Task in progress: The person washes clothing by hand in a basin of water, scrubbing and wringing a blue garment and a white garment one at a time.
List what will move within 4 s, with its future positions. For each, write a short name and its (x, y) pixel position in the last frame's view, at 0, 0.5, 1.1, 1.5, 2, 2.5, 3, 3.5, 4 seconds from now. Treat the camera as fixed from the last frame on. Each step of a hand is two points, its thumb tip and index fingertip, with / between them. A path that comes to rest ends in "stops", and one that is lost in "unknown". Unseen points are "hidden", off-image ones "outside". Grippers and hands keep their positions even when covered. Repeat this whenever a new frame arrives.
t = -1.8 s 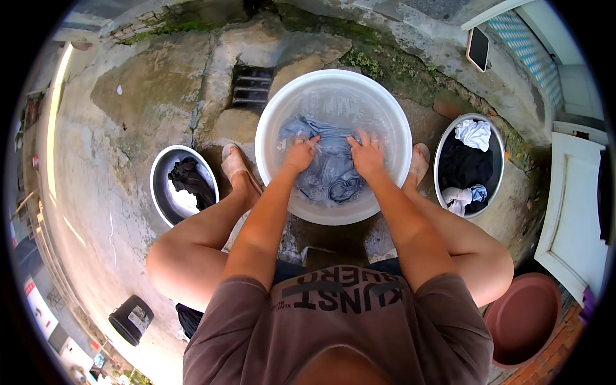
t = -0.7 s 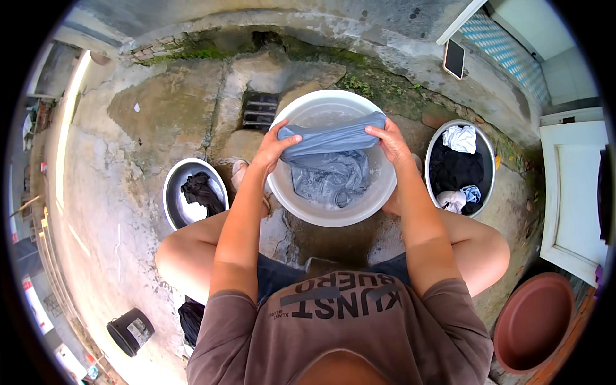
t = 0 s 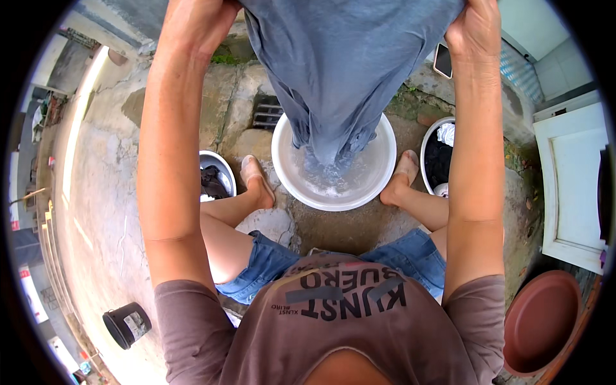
blue garment: (342, 63) (329, 119) (326, 152) (326, 148) (308, 127) (327, 147) (330, 152) (326, 152) (319, 151)
left hand: outside (304, 120)/(311, 105) (328, 193)/(326, 184) (334, 153)/(332, 149) (279, 111)/(283, 107) (331, 174)/(334, 150) (331, 172)/(326, 171) (309, 143)/(328, 143) (317, 145)/(318, 140)
right hand: outside (357, 112)/(354, 99) (342, 189)/(342, 185) (338, 164)/(338, 136) (341, 110)/(339, 103) (349, 161)/(346, 137) (351, 156)/(345, 141) (328, 168)/(324, 146) (334, 175)/(337, 154)

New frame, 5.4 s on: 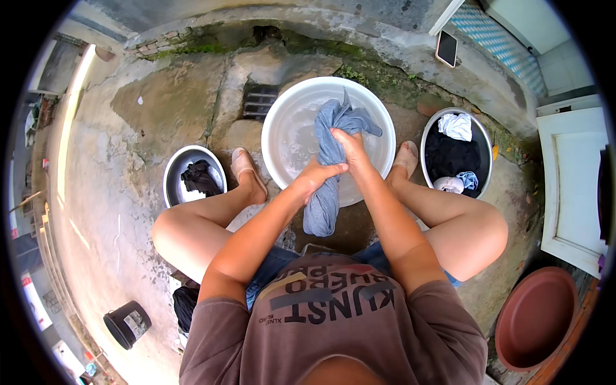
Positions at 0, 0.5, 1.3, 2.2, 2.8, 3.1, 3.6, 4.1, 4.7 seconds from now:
blue garment: (332, 159) (326, 173) (321, 170) (277, 115) (196, 171) stops
white garment: (454, 126) (454, 126) (454, 126) (454, 126) (454, 126) (454, 126) (456, 122) (468, 126) (414, 71)
left hand: (347, 164)/(340, 159) (309, 138)/(334, 141) (308, 142)/(346, 148) (280, 134)/(261, 123) (239, 149)/(235, 143) (343, 168)/(344, 157) (366, 185)/(368, 176) (363, 175)/(365, 169) (377, 96)/(361, 80)
right hand: (335, 125)/(332, 117) (322, 142)/(333, 131) (349, 114)/(318, 118) (304, 104)/(309, 98) (325, 137)/(323, 136) (378, 127)/(374, 125) (452, 133)/(457, 121) (481, 136)/(484, 141) (481, 73)/(468, 57)

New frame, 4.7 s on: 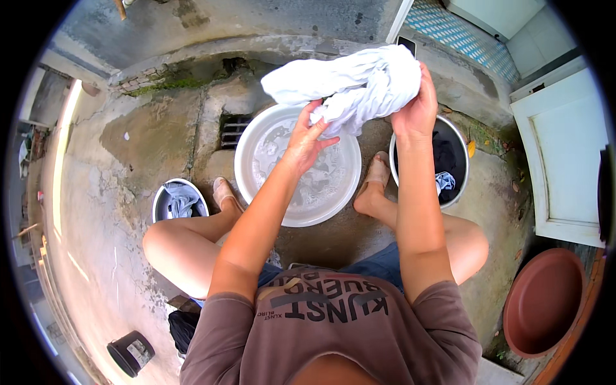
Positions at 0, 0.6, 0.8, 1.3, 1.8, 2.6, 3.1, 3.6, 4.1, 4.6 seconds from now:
white garment: (351, 85) (288, 161) (290, 159) (297, 183) (269, 164) (288, 146) (291, 156) (277, 162) (275, 161) (294, 156)
left hand: (328, 114)/(317, 101) (272, 149)/(270, 142) (284, 178)/(278, 160) (298, 186)/(292, 171) (260, 147)/(259, 143) (280, 157)/(275, 146) (294, 162)/(292, 159) (265, 147)/(273, 147) (260, 152)/(270, 149) (286, 180)/(284, 170)
right hand: (424, 70)/(410, 57) (335, 149)/(337, 143) (307, 175)/(302, 160) (319, 172)/(318, 164) (285, 161)/(282, 151) (326, 137)/(327, 128) (315, 143)/(321, 132) (264, 166)/(269, 164) (262, 155)/(267, 155) (310, 153)/(313, 135)

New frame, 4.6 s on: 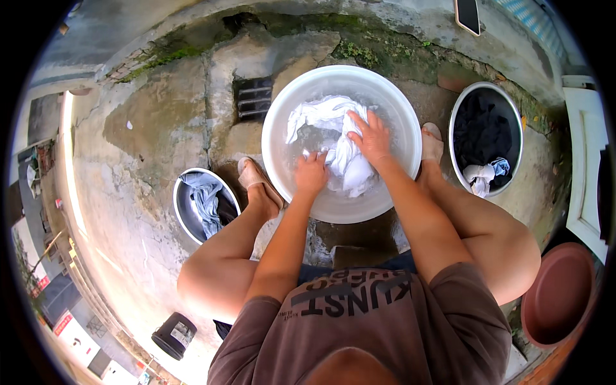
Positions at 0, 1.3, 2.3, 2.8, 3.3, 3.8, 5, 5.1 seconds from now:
white garment: (339, 140) (347, 152) (345, 114) (329, 105) (340, 125) (345, 136) (344, 144) (345, 142)
left hand: (326, 160)/(322, 146) (294, 130)/(306, 128) (192, 125)/(195, 90) (217, 117)/(202, 84) (334, 175)/(335, 166) (348, 178)/(336, 158) (340, 144)/(337, 131) (341, 148)/(339, 137)
right hand: (354, 128)/(356, 106) (306, 137)/(312, 139) (472, 11)/outside (434, 31)/(420, 19) (365, 159)/(359, 150) (347, 175)/(341, 166) (366, 141)/(367, 116) (364, 144)/(365, 118)

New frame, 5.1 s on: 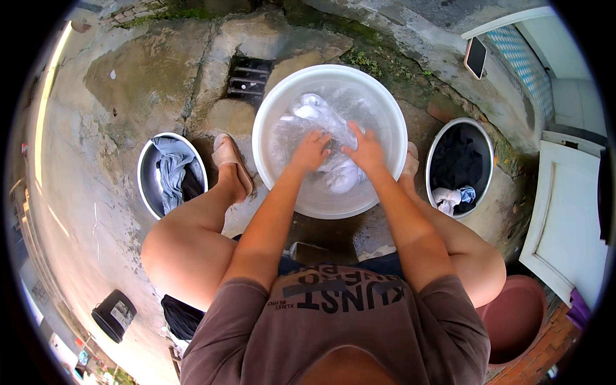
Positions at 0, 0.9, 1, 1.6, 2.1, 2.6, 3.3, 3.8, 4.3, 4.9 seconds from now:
white garment: (332, 141) (341, 131) (326, 129) (339, 130) (330, 138) (352, 142) (335, 132) (318, 139) (319, 130) (336, 129)
left hand: (328, 146)/(328, 134) (344, 129)/(348, 122) (324, 125)/(334, 121) (324, 130)/(313, 118) (314, 108)/(320, 109) (339, 124)/(339, 114) (304, 107)/(294, 104) (307, 107)/(323, 109) (310, 112)/(320, 111) (326, 131)/(327, 117)
right hand: (350, 147)/(356, 124) (349, 114)/(355, 116) (332, 128)/(335, 129) (366, 118)/(373, 107) (323, 147)/(323, 131) (354, 107)/(356, 114) (356, 116)/(359, 105) (304, 158)/(307, 150) (311, 134)/(317, 132) (353, 118)/(358, 108)

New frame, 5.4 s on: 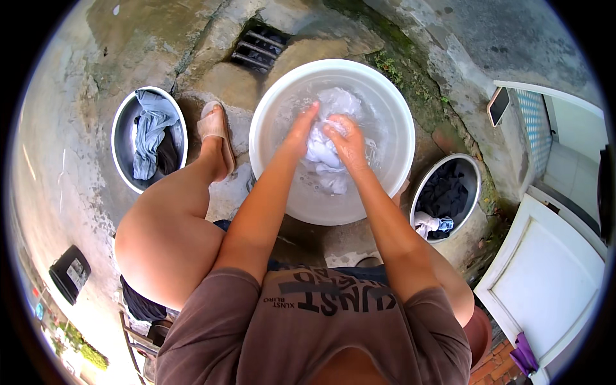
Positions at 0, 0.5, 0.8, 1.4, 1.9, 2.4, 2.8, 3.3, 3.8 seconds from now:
white garment: (329, 140) (347, 139) (345, 126) (342, 134) (342, 127) (337, 139) (329, 121) (327, 134) (335, 134)
left hand: (314, 101)/(326, 106) (355, 95)/(345, 97) (314, 128)/(305, 111) (312, 119)/(300, 104) (311, 109)/(322, 105) (319, 95)/(330, 104) (334, 139)/(342, 118) (324, 123)/(316, 114) (330, 122)/(334, 114)
right hand: (329, 125)/(333, 117) (381, 110)/(381, 109) (371, 141)/(375, 128) (347, 134)/(356, 121) (316, 114)/(324, 119) (344, 106)/(347, 111) (340, 127)/(344, 107) (333, 126)/(341, 123) (347, 102)/(350, 108)

